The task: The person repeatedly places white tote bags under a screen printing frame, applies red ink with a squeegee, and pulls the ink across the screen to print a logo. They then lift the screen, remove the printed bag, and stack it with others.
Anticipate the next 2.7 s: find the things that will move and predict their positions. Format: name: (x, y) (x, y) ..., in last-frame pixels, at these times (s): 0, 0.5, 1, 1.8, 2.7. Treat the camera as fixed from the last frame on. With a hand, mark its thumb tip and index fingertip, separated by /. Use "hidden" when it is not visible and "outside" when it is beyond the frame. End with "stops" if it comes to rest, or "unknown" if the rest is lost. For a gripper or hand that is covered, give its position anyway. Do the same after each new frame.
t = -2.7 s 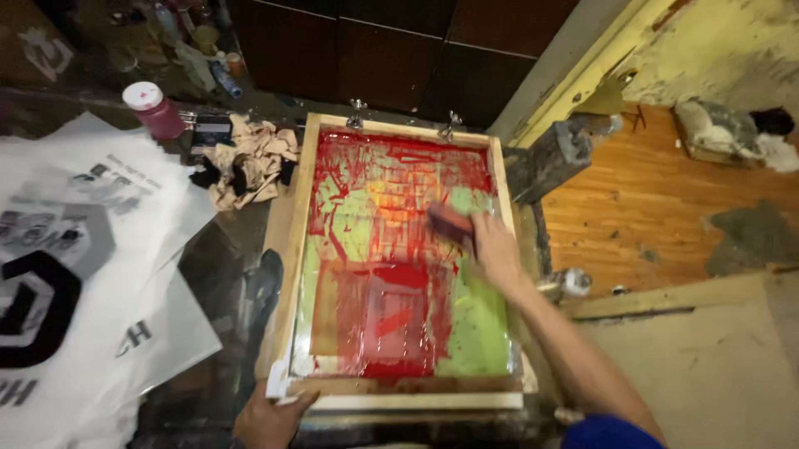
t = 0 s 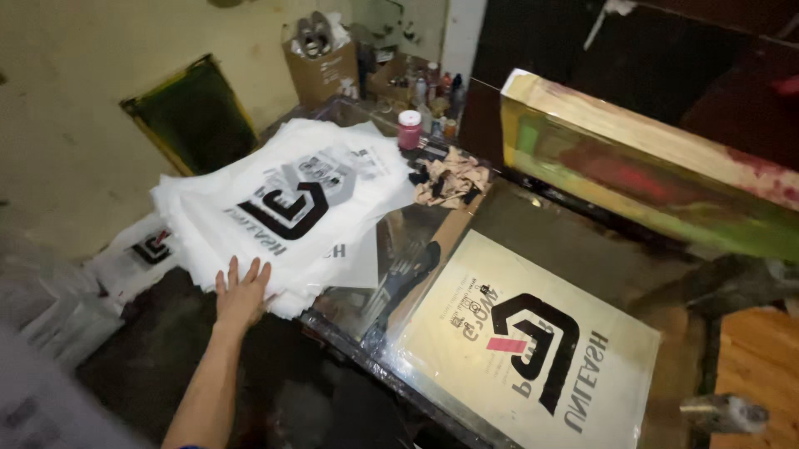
wooden screen printing frame: hidden (669, 174) (670, 173) (672, 172) (655, 189)
white bag with black logo: (281, 215) (416, 292) (526, 355) (529, 348) (535, 345)
left hand: (276, 303)/(271, 273) (477, 358)/(479, 318) (499, 357)/(508, 318) (497, 335)/(507, 301) (498, 300)/(496, 280)

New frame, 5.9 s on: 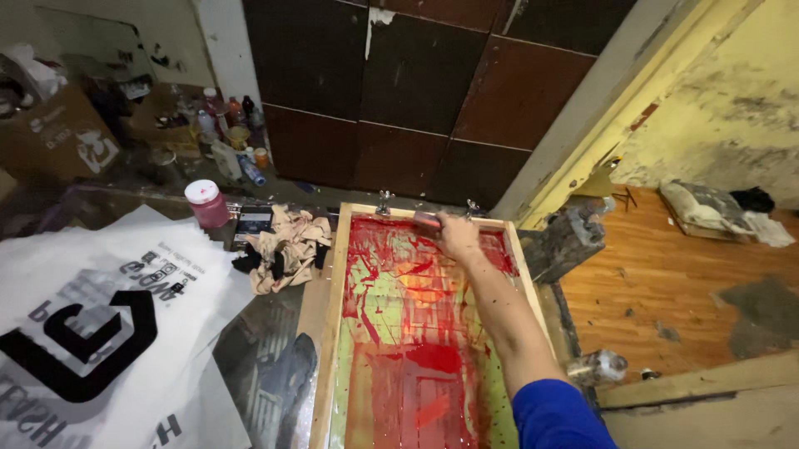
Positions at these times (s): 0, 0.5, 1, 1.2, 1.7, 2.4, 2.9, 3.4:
ink-stained squeegee: (429, 224) (428, 274) (477, 261) (458, 253) (399, 317) (427, 330) (432, 419) (416, 378)
right hand: (436, 244)/(436, 224) (444, 287)/(427, 271) (482, 288)/(491, 279) (466, 291)/(464, 288) (391, 302)/(392, 318) (445, 340)/(425, 312) (461, 445)/(442, 412) (459, 390)/(433, 380)

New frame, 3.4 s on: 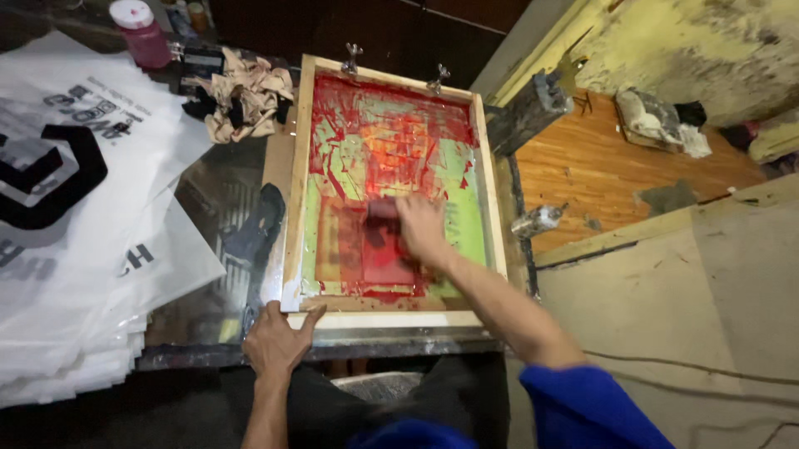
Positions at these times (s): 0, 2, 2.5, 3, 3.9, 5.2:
ink-stained squeegee: (385, 213) hidden hidden outside hidden (449, 252)
wooden screen printing frame: (392, 190) hidden hidden (475, 29) (482, 30) (412, 172)
white bag with black logo: (393, 319) outside hidden hidden hidden hidden
white bag with black logo: (56, 181) (56, 181) (52, 207) (313, 269) (391, 248) (395, 311)
left hand: (322, 316)/(282, 316) (220, 208)/(205, 189) (130, 257)/(61, 275) (292, 316)/(298, 291) (414, 305)/(388, 275) (314, 286)/(279, 264)

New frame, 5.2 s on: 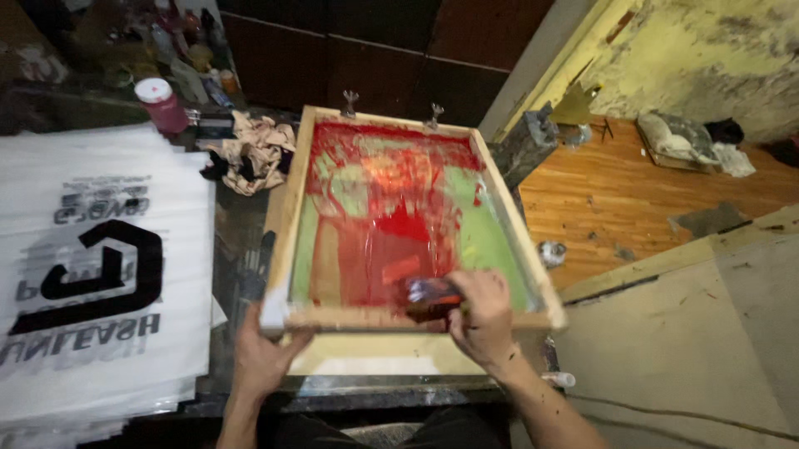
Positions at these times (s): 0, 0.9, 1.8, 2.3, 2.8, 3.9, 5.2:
ink-stained squeegee: (434, 297) (381, 317) (471, 222) (490, 79) (504, 39) (509, 38) (496, 54)
wooden screen printing frame: (399, 218) (391, 230) (410, 190) (414, 140) (423, 113) (444, 101) (450, 94)
white bag with black logo: (393, 355) (393, 355) (399, 304) (209, 314) (32, 284) (32, 284) hidden
white bag with black logo: (94, 274) (94, 274) (94, 274) (94, 274) hidden (122, 291) (398, 296)
left hand: (309, 333)/(278, 310) (319, 368)/(276, 361) (330, 279)/(304, 283) (85, 291)/(78, 286) (317, 365)/(308, 340) (234, 349)/(236, 345) (395, 346)/(351, 314)
right hand: (459, 303)/(452, 281) (404, 332)/(394, 310) (486, 241)/(487, 213) (518, 138)/(522, 82) (520, 81)/(528, 30) (529, 76)/(543, 30) (516, 66)/(542, 73)

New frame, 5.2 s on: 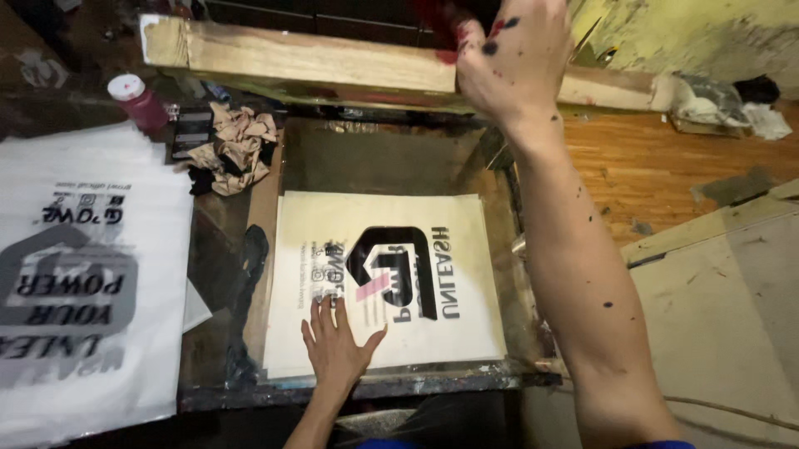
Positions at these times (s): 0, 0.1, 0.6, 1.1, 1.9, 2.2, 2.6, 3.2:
ink-stained squeegee: (452, 17) (449, 17) (451, 10) (452, 14) (424, 198) (400, 260) (372, 233) (367, 301)
wooden screen printing frame: (406, 69) (407, 68) (410, 69) (408, 70) (373, 174) (374, 217) stops
white bag with black logo: (387, 284) (387, 281) (383, 279) (383, 279) (380, 352) stops
left hand: (386, 336)/(340, 305) (385, 334)/(340, 304) (384, 334)/(340, 302) (384, 335)/(339, 302) (319, 316)/(294, 299) (300, 344)/(271, 355) (308, 352)/(275, 356) (309, 354)/(271, 353)
right hand: (477, 31)/(504, 36) (479, 33)/(503, 32) (479, 35)/(494, 11) (480, 35)/(497, 18) (456, 228)/(447, 185) (413, 282)/(408, 247) (398, 252)/(387, 228) (398, 306)/(379, 285)

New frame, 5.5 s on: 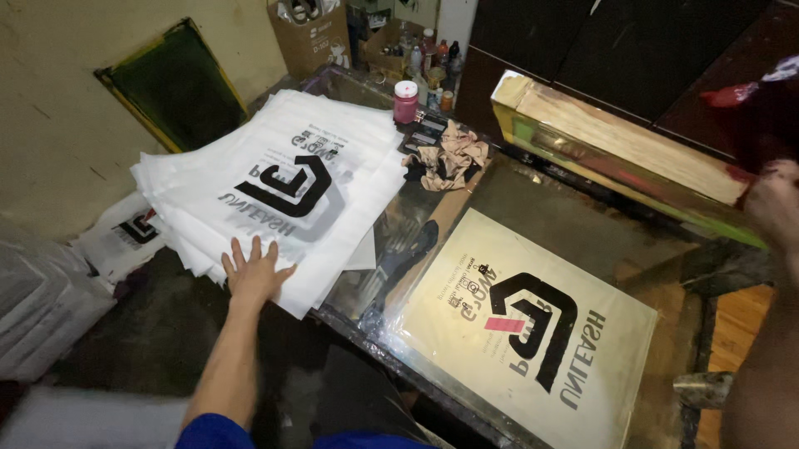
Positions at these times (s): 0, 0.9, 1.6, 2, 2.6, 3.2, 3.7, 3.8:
ink-stained squeegee: (755, 118) (782, 131) (771, 133) (767, 132) (582, 326) (556, 267) (523, 314) (499, 339)
wooden screen printing frame: (637, 156) (699, 171) (686, 169) (684, 170) (547, 271) (545, 273) (544, 269) (543, 266)
white bag with black logo: (290, 193) (500, 317) (521, 321) (522, 320) (495, 375) stops
left hand: (297, 270)/(278, 243) (498, 387)/(489, 337) (525, 392)/(515, 341) (524, 393)/(515, 341) (426, 334)/(405, 323) (424, 340)/(398, 327) stops
right hand: (761, 195)/(772, 199) outside (793, 180)/outside (790, 193)/outside (591, 358)/(586, 314) (563, 299)/(563, 275) (535, 354)/(532, 321) (521, 364)/(516, 335)

